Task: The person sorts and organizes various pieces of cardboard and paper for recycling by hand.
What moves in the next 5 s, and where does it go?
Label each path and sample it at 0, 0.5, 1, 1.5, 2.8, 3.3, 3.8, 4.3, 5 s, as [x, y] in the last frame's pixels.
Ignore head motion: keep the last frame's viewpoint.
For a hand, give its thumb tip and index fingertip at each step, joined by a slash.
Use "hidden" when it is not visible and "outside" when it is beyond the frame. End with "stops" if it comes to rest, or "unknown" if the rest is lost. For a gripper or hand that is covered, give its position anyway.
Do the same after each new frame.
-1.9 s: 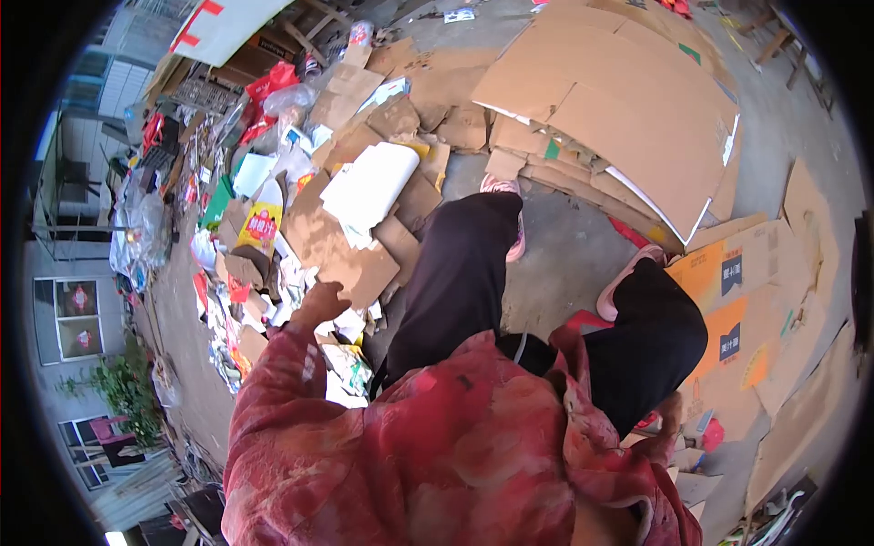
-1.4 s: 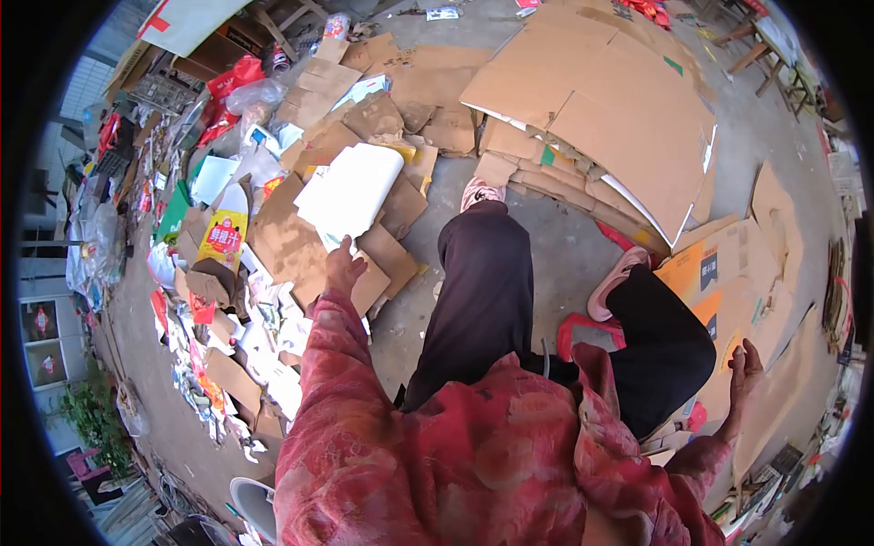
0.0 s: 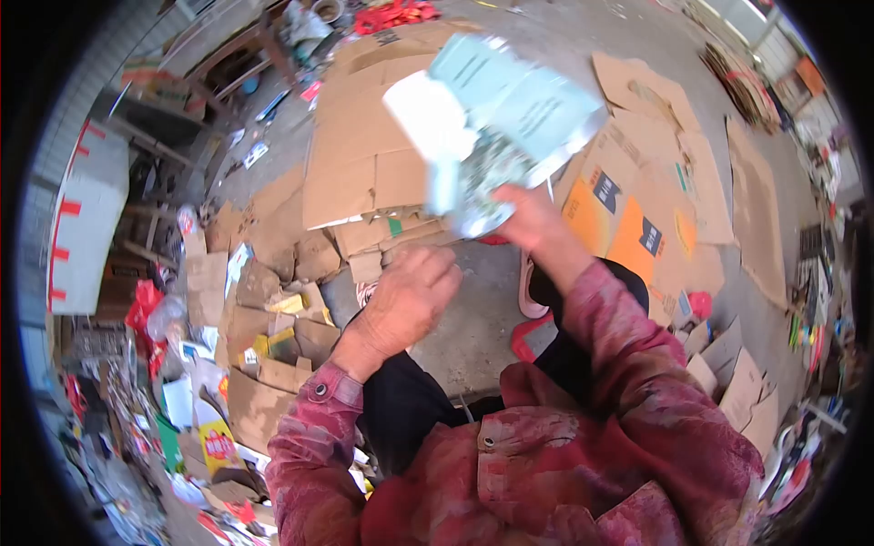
flattened teal and white paper box: [494, 130] [687, 139] [691, 150] [674, 136] [499, 135] hidden hidden hidden hidden
large flattened brown carton with peanut print: [389, 147] [389, 147] [466, 129] [458, 91] [395, 82] [432, 142] [417, 142] stops
wet-stained brown cardboard sheet: [259, 409] [259, 409] [259, 409] [259, 409] [259, 409] [259, 409] [259, 409] [259, 409] [270, 432]
left hand: [445, 291]/[453, 272] [469, 207]/[480, 182] [466, 194]/[486, 179] [407, 151]/[408, 118] [395, 150]/[395, 126] [436, 211]/[441, 185] [318, 469]/[308, 466] [356, 491]/[361, 492] [319, 451]/[326, 453]
right hand: [495, 191]/[486, 163] [660, 170]/[659, 158] [666, 174]/[668, 162] [650, 162]/[649, 149] [511, 191]/[509, 156] [546, 174]/[549, 150] [570, 161]/[576, 150] [558, 212]/[549, 192] [563, 244]/[562, 223]

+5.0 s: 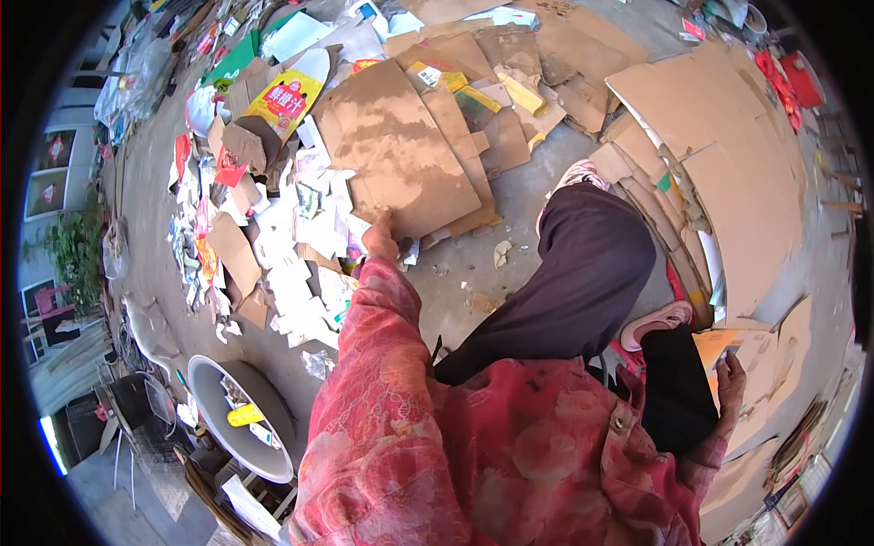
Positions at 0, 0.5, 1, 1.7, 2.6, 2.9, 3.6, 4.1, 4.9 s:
wet-stained brown cardboard sheet: [393, 150] [450, 44] [481, 106] [449, 141] [449, 139] [443, 122] outside [828, 252] [818, 390]
left hand: [388, 210]/[386, 217] [436, 40]/[427, 36] [513, 139]/[505, 131] [440, 198]/[421, 194] [470, 210]/[486, 184] [448, 183]/[464, 154] unknown
right hand: [722, 361]/[730, 349] [719, 363]/[729, 350] [717, 368]/[728, 353] [715, 370]/[726, 354] [713, 372]/[724, 354] [716, 373]/[728, 355] [743, 374]/[773, 350] unknown

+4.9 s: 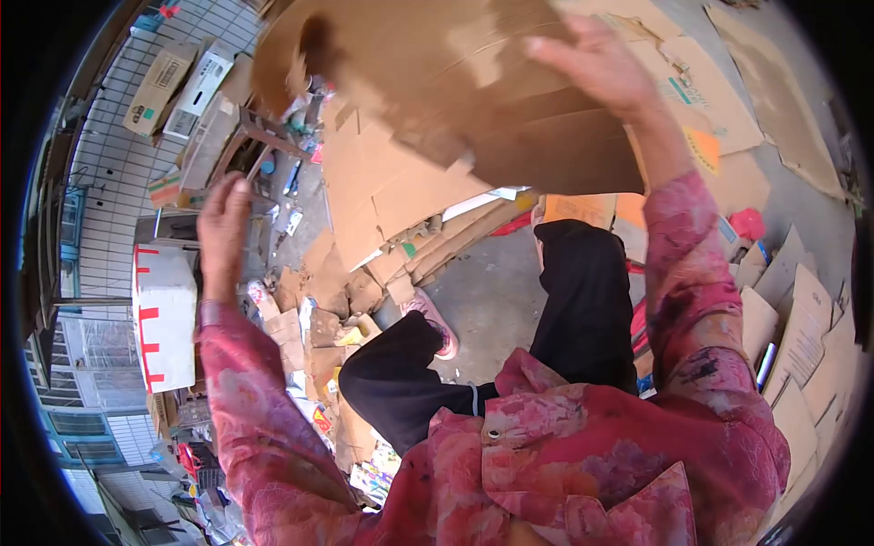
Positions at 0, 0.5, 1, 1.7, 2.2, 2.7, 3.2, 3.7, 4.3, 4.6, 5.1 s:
large flattened brown carton with peanut print: [389, 184] [428, 133] [411, 102] [307, 121] [306, 128] stops
wet-stained brown cardboard sheet: [471, 82] [654, 90] [629, 92] [435, 128] [441, 130] [458, 133] [446, 118] [450, 135] [456, 131] [458, 130] [447, 139]
left hand: [243, 182]/[242, 175] [473, 199]/[475, 170] [401, 174]/[395, 145] [294, 206]/[288, 198] [281, 207]/[271, 204] [282, 210]/[271, 209] [283, 208]/[272, 208] [285, 209]/[277, 208] [287, 208]/[281, 207] [289, 210]/[282, 211] [294, 201]/[286, 196]
right hand: [533, 49]/[526, 32] [697, 95]/[695, 81] [660, 87]/[653, 73] [459, 101]/[463, 99] [452, 100]/[454, 98] [474, 103]/[479, 101] [449, 129]/[446, 104] [453, 138]/[455, 114] [493, 136]/[511, 115] [496, 132]/[507, 119] [493, 131]/[501, 127]

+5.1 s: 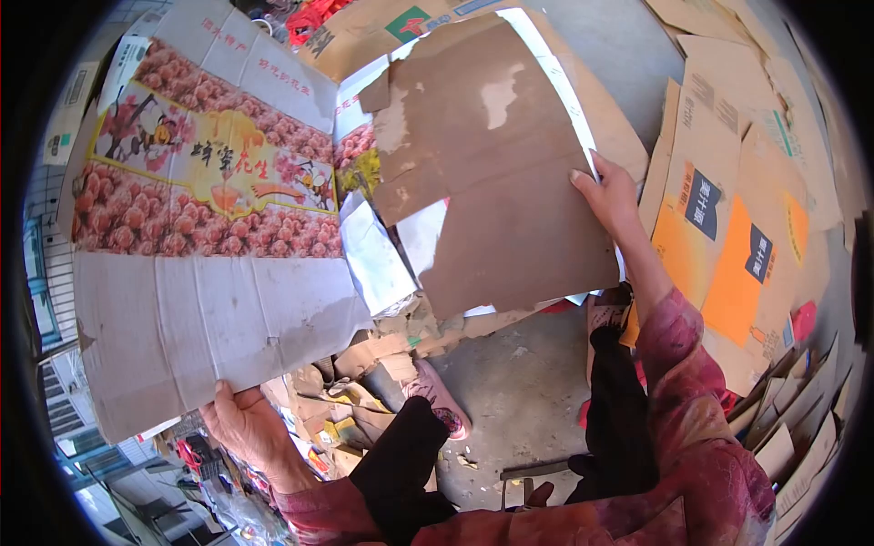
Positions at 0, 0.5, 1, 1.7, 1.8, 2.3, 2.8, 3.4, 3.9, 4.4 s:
large flattened brown carton with peanut print: [223, 164] [221, 161] [407, 188] [378, 227] stops
flattened colourful toy box with brown inside: hidden hidden hidden [389, 534] [389, 534] [386, 530] [373, 541] outside outside outside
left hand: [213, 385]/[198, 363] [237, 387]/[227, 370] [508, 392]/[510, 353] outside [435, 545]/[429, 539] [435, 519]/[421, 519] [401, 538]/[401, 541] outside outside outside
right hand: [577, 176]/[585, 161] [507, 238]/[495, 174] [633, 304]/[651, 269] [742, 389]/[757, 353] [747, 381]/[768, 338] [713, 439]/[750, 380] outside/[538, 524] outside outside/[323, 545] outside/[332, 539]

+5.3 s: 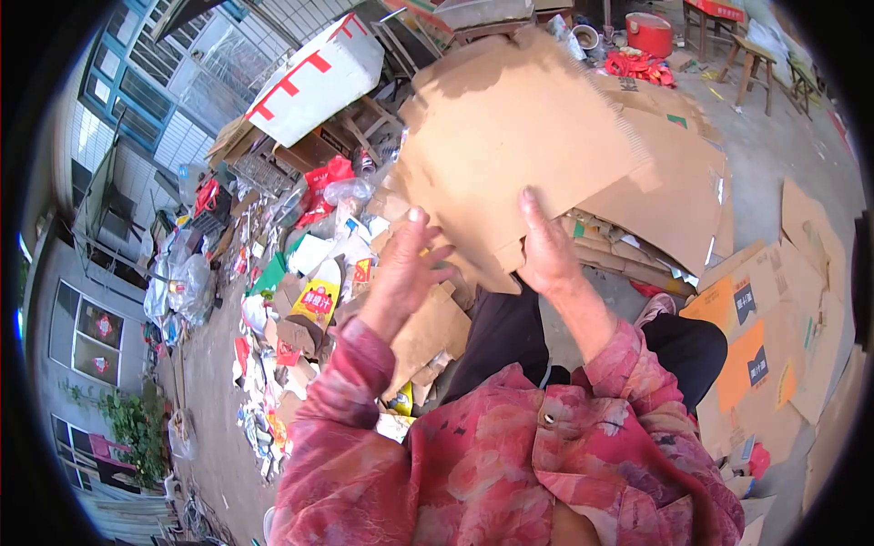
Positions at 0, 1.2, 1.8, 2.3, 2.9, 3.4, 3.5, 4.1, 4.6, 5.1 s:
flattened colourful toy box with brown inside: [512, 150] [416, 246] [431, 233] [421, 241] [409, 285] [409, 285] [409, 285] [399, 267] [414, 268] [412, 289]
small crushed green and white carton: hidden hidden [352, 337] [346, 328] [419, 278] [421, 279] [422, 278] [405, 276] [423, 274] [429, 257]
flattened white box with gold foil: [324, 363] [324, 363] [324, 363] [324, 363] [324, 363] [343, 351] [343, 354] [366, 276] [381, 283] [391, 277]
left hand: [410, 212]/[435, 223] [370, 262]/[377, 249] [365, 350]/[354, 359] [362, 327]/[355, 333] [392, 315]/[371, 314] [361, 356]/[355, 367] [360, 362]/[357, 369] [405, 294]/[401, 293] [426, 296]/[416, 293] [417, 415]/[393, 439]
right hand: [532, 189]/[499, 181] [421, 245]/[389, 219] [451, 215]/[454, 210] [439, 218]/[444, 218] [428, 279]/[429, 270] [430, 278]/[431, 271] [430, 277]/[432, 270] [411, 274]/[415, 276] [425, 288]/[430, 292] [433, 267]/[433, 274]

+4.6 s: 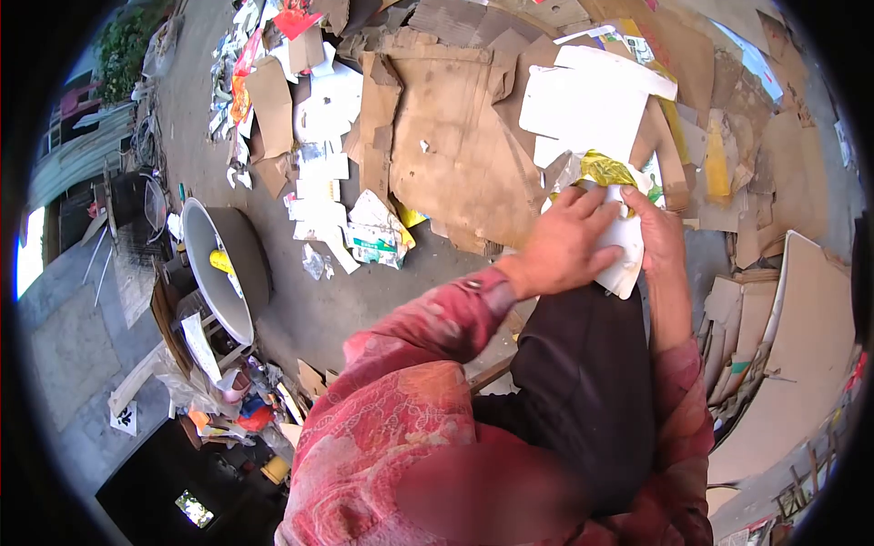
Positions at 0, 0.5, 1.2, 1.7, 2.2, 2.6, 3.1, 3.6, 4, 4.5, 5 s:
large flattened brown carton with peanut print: [806, 348] [806, 348] [806, 348] [806, 348] [806, 348] [806, 348] [787, 356] [846, 355] hidden hidden hidden
flattened colourful toy box with brown inside: [653, 143] [605, 150] [810, 359] hidden hidden outside [659, 535] [680, 535] outside hidden hidden
small crushed green and white carton: [651, 184] [697, 206] [789, 401] hidden hidden hidden hidden hidden hidden hidden hidden
flattened white box with gold foil: [595, 157] [632, 180] [788, 340] hidden hidden outside [647, 543] [664, 545] outside [781, 464] [786, 445]
flattened white packet with green stripe: [377, 231] [373, 228] [329, 219] hidden hidden outside [640, 526] [656, 530] outside [777, 462] [789, 444]
left hand: [613, 243]/[607, 204] [417, 233]/[366, 231] [329, 237]/[333, 227] unknown
right hand: [624, 192]/[616, 193] [676, 209]/[657, 195] [767, 377]/[763, 357] unknown

